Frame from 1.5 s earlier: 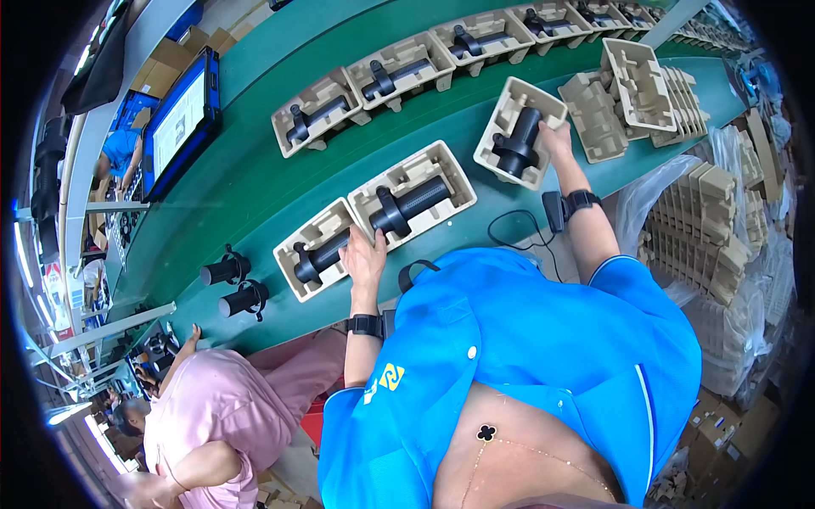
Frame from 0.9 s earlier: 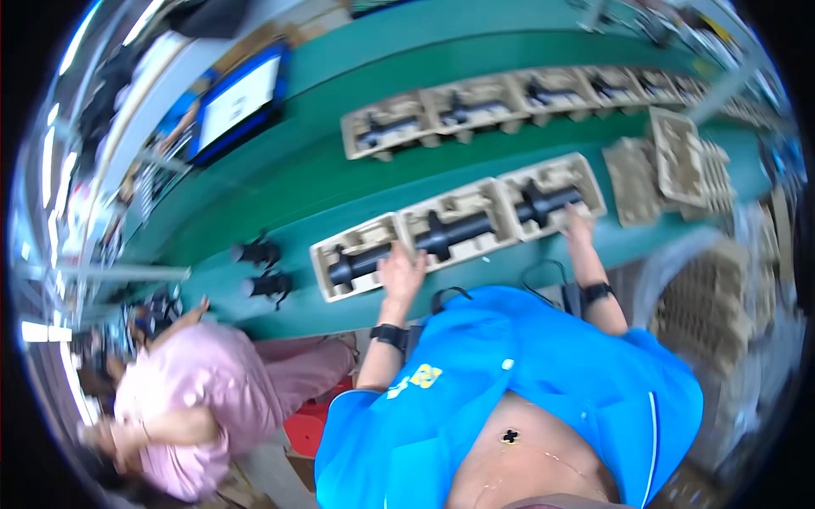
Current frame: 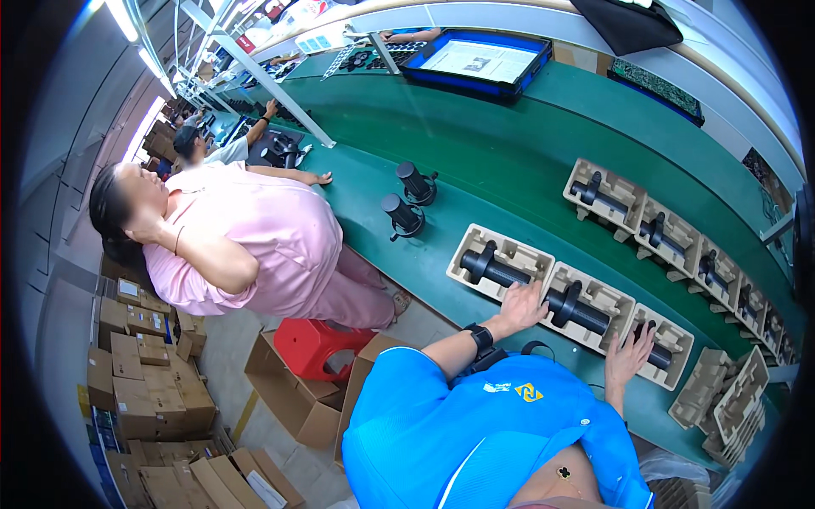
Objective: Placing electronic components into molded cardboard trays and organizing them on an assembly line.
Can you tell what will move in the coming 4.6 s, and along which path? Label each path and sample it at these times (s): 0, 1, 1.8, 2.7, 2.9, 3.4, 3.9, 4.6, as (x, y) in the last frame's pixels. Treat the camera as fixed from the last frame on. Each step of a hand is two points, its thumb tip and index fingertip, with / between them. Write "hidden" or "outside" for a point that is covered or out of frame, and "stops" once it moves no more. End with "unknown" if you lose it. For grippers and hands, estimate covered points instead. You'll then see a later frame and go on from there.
cardboard tray with black component: (499, 266) (499, 266) (502, 223) (451, 95) (442, 93) (481, 82) (528, 136) (528, 136)
cardboard tray with black component: (583, 309) (583, 309) (570, 289) (484, 135) (480, 128) (517, 122) (562, 160) (562, 160)
cardboard tray with black component: (657, 349) (657, 349) (629, 354) (547, 177) (550, 163) (583, 159) (625, 194) (625, 194)
molded cardboard tray: (741, 394) (741, 394) (741, 394) (741, 394) (741, 394) (741, 394) (741, 394) (739, 321)
left hand: (546, 304)/(537, 291) (549, 301)/(540, 289) (534, 272)/(530, 261) (445, 132)/(446, 126) (435, 129)/(434, 123) (471, 136)/(467, 133) (467, 119)/(452, 106) (628, 240)/(624, 227)
right hand: (620, 334)/(637, 326) (623, 331)/(636, 327) (595, 326)/(606, 344) (497, 170)/(502, 172) (494, 158)/(499, 160) (532, 161)/(539, 162) (653, 238)/(667, 229) (707, 337)/(708, 345)

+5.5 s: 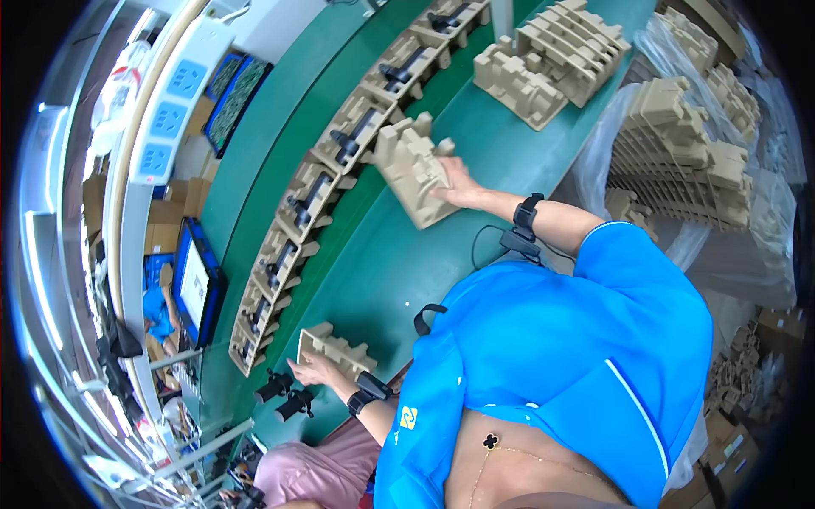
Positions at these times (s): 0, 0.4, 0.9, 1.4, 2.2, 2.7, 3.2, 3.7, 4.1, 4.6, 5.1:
molded cardboard tray: (335, 354) (340, 382) (340, 382) (340, 382) (340, 382) (328, 375) (333, 386) stops
molded cardboard tray: (416, 172) (409, 196) (411, 217) (368, 341) (364, 329) (345, 345) stops
molded cardboard tray: (518, 87) (518, 87) (517, 104) (429, 212) (384, 234) (361, 294) stops
molded cardboard tray: (555, 66) (555, 66) (555, 66) (555, 66) (555, 66) (555, 66) (532, 61) (404, 200) (393, 230) (404, 233) (392, 247)
molded cardboard tray: (565, 53) (565, 53) (565, 53) (565, 53) (565, 53) (565, 53) (546, 45) (429, 182) (405, 215) (413, 221) (399, 238)
molded cardboard tray: (574, 45) (574, 45) (574, 45) (574, 45) (574, 45) (574, 45) (556, 35) (449, 167) (422, 201) (431, 206) (427, 213)
molded cardboard tray: (582, 36) (582, 36) (582, 36) (582, 36) (582, 36) (582, 36) (564, 26) (468, 154) (437, 187) (445, 193) (496, 156)
molded cardboard tray: (591, 27) (591, 27) (591, 27) (591, 27) (591, 27) (591, 27) (574, 15) (496, 138) (460, 170) (468, 174) (520, 130)
left hand: (304, 348)/(287, 361) (405, 218)/(376, 216) (408, 218)/(387, 213) (387, 316)/(358, 326) (358, 346)/(346, 359) (329, 356)/(317, 371) (305, 332)/(295, 336) (408, 202)/(390, 206) (397, 231)/(386, 233) (406, 230)/(401, 227) (392, 242)/(380, 241)
right hand: (427, 196)/(433, 161) (453, 183)/(448, 170) (532, 120)/(534, 85) (468, 190)/(456, 173) (401, 233)/(376, 214) (363, 232)/(352, 211) (559, 71)/(555, 46) (507, 130)/(519, 103) (483, 156)/(490, 152) (487, 147)/(494, 145) (525, 105)/(531, 99)

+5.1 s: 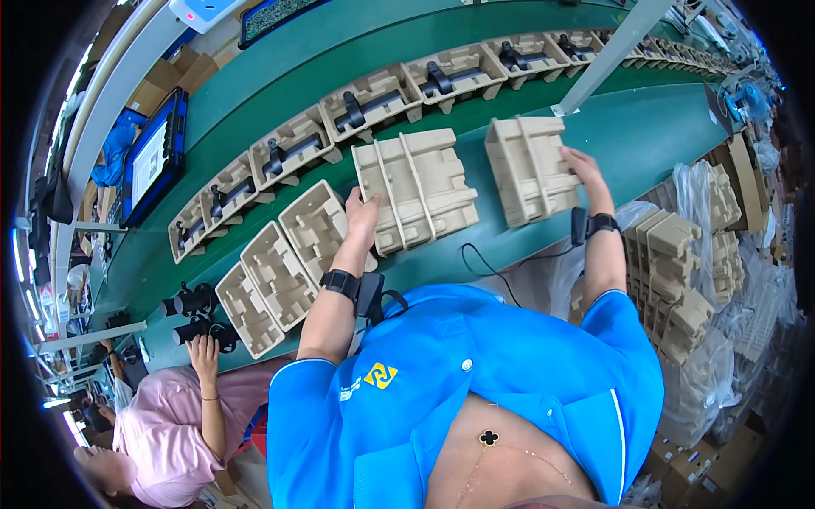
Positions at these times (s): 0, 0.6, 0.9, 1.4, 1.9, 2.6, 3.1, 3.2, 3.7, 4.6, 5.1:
molded cardboard tray: (321, 229) (321, 229) (321, 229) (321, 229) (321, 229) (321, 229) (321, 229) (321, 229) (321, 229) (300, 225) (323, 245)
molded cardboard tray: (376, 197) (375, 202) (375, 205) (386, 200) (374, 200) (395, 148) (380, 192) (394, 198) (395, 201) (373, 209) (387, 217)
molded cardboard tray: (402, 191) (402, 194) (409, 196) (426, 191) (424, 193) (454, 182) (454, 182) (454, 182) (460, 171) (455, 168) (452, 187)
molded cardboard tray: (441, 183) (450, 180) (462, 181) (477, 177) (498, 176) (514, 174) (514, 162) (530, 154) (530, 154) (522, 142) (512, 170)
molded cardboard tray: (517, 173) (564, 160) stops
molded cardboard tray: (550, 165) (589, 149) stops
left hand: (378, 192)/(364, 186) (383, 197)/(377, 185) (380, 198)/(375, 187) (383, 197)/(379, 189) (376, 201)/(360, 190) (394, 162)/(370, 116) (411, 194)/(394, 163) (423, 195)/(408, 167) (385, 224)/(368, 201) (346, 218)/(328, 197) (260, 303)/(251, 305)
right hand: (562, 149)/(566, 148) (458, 167)/(463, 154) (470, 163)/(471, 153) (488, 160)/(485, 154) (511, 162)/(512, 152) (522, 177)/(521, 155) (524, 164)/(536, 133) (472, 178)/(486, 138) (459, 176)/(455, 143) (494, 172)/(500, 158) (485, 184)/(493, 172)

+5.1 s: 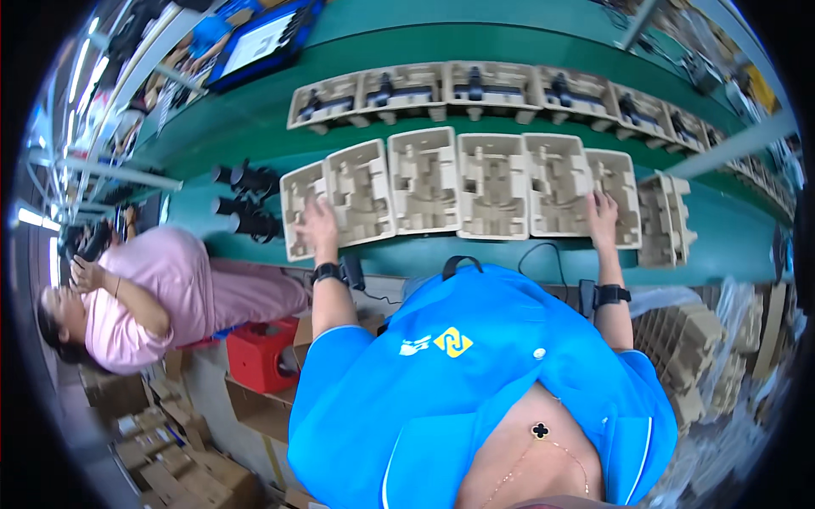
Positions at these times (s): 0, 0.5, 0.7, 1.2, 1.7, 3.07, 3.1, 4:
molded cardboard tray: (306, 210) (302, 193) stops
black cylindrical component: (227, 174) (227, 174) (227, 174) (227, 174) (227, 174) (227, 174) (227, 174) (312, 160)
black cylindrical component: (233, 206) (233, 206) (233, 206) (233, 206) (233, 206) (294, 160) (312, 156) (411, 170)
black cylindrical component: (257, 225) (257, 225) (257, 225) (242, 245) (230, 212) (296, 191) stops
black cylindrical component: (256, 179) (256, 179) (256, 179) (244, 186) (292, 167) (329, 181) stops
left hand: (325, 200)/(311, 199) (304, 197)/(271, 191) (242, 216)/(216, 233) (232, 247)/(223, 252) (222, 198)/(209, 196) (239, 155)/(220, 135) (235, 149)/(212, 131) (267, 147)/(277, 114)
right hand: (589, 196)/(596, 190) (575, 192)/(592, 179) (452, 152)/(461, 126) (237, 190)/(222, 174) (281, 149)/(281, 127) (268, 165)/(278, 134) (276, 162)/(291, 130) (344, 138)/(362, 111)

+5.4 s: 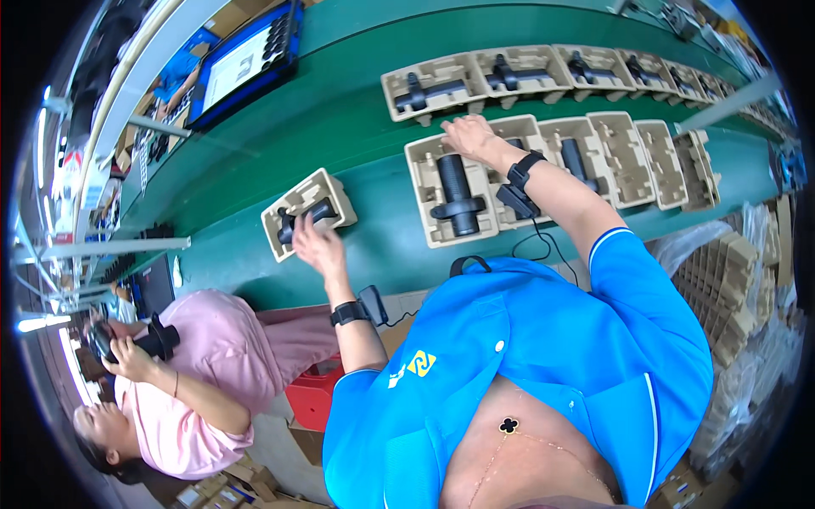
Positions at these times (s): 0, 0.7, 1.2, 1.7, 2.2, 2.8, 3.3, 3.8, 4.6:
molded cardboard tray: (308, 214) (283, 215) (268, 203) (260, 151) (290, 117) (312, 133) stops
molded cardboard tray: (452, 191) (364, 179) (349, 176) (332, 110) (370, 88) (424, 82) stops
molded cardboard tray: (518, 165) (518, 165) (518, 165) (518, 165) (518, 165) (454, 156) (404, 215) stops
molded cardboard tray: (576, 159) (576, 159) (576, 159) (576, 159) (576, 159) (514, 145) (508, 148) (473, 187) (473, 187)
molded cardboard tray: (621, 159) (621, 159) (621, 159) (621, 159) (619, 141) (575, 124) (584, 128) (551, 130) (534, 162)
molded cardboard tray: (661, 163) (661, 163) (661, 163) (661, 163) (661, 163) (661, 163) (650, 133) (578, 144) (578, 144)
molded cardboard tray: (693, 171) (693, 171) (693, 171) (693, 171) (693, 171) (693, 171) (693, 171) (694, 150) (680, 163)
molded cardboard tray: (708, 168) (708, 168) (708, 168) (708, 168) (708, 168) (708, 168) (708, 168) (707, 151) (712, 155)
black cylindrical component: (577, 165) (577, 165) (577, 165) (577, 165) (577, 165) (518, 153) (519, 159) (484, 196) (484, 196)
black cylindrical component: (516, 153) (516, 153) (516, 153) (516, 153) (516, 153) (474, 180) (412, 223) stops
black cylindrical component: (306, 220) (283, 221) (270, 208) (261, 153) (291, 120) (314, 135) stops
black cylindrical component: (456, 196) (359, 188) (341, 184) (326, 116) (366, 92) (425, 85) stops
left hand: (325, 224)/(311, 210) (324, 215)/(311, 208) (309, 200)/(305, 207) (296, 135)/(293, 143) (334, 108)/(326, 114) (500, 144)/(497, 118) (557, 127)/(544, 99) (604, 164)/(604, 142) (694, 161)/(680, 133)
right hand: (446, 142)/(446, 127) (412, 168)/(420, 159) (412, 173)/(417, 145) (575, 136)/(584, 122) (608, 144)/(620, 143) (538, 137)/(547, 130) (668, 149)/(679, 146) (700, 149)/(714, 142) (728, 187)/(741, 173)

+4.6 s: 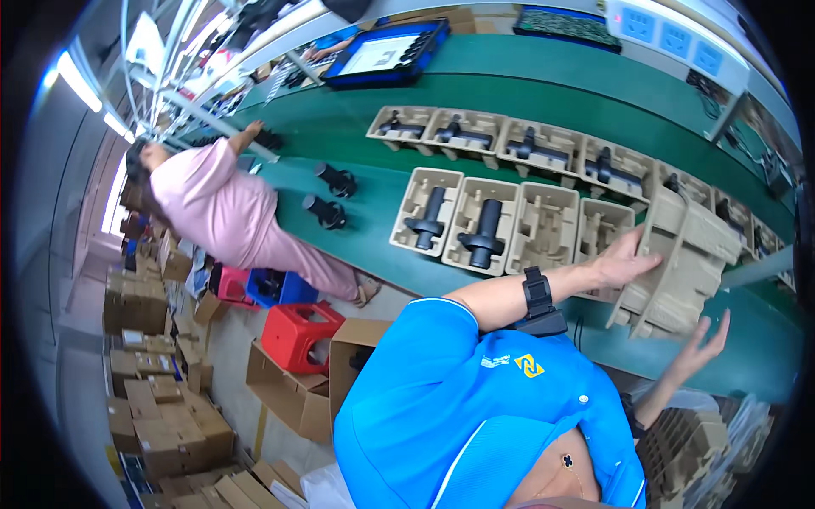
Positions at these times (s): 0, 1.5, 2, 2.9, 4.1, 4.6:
molded cardboard tray: (652, 261) (656, 248) (628, 169) (661, 239) (650, 241) (645, 235)
molded cardboard tray: (698, 274) (684, 296) (691, 296) (684, 250) (692, 285) (671, 254)
left hand: (661, 258)/(663, 231) (644, 243)/(645, 208) (631, 217)/(637, 166) (632, 278)/(651, 273) (623, 281)/(637, 272) (617, 269)/(625, 258)
right hand: (707, 319)/(730, 314) (702, 305)/(709, 308) (711, 316)/(710, 307) (672, 268)/(692, 267) (693, 295)/(707, 291) (675, 266)/(685, 255)

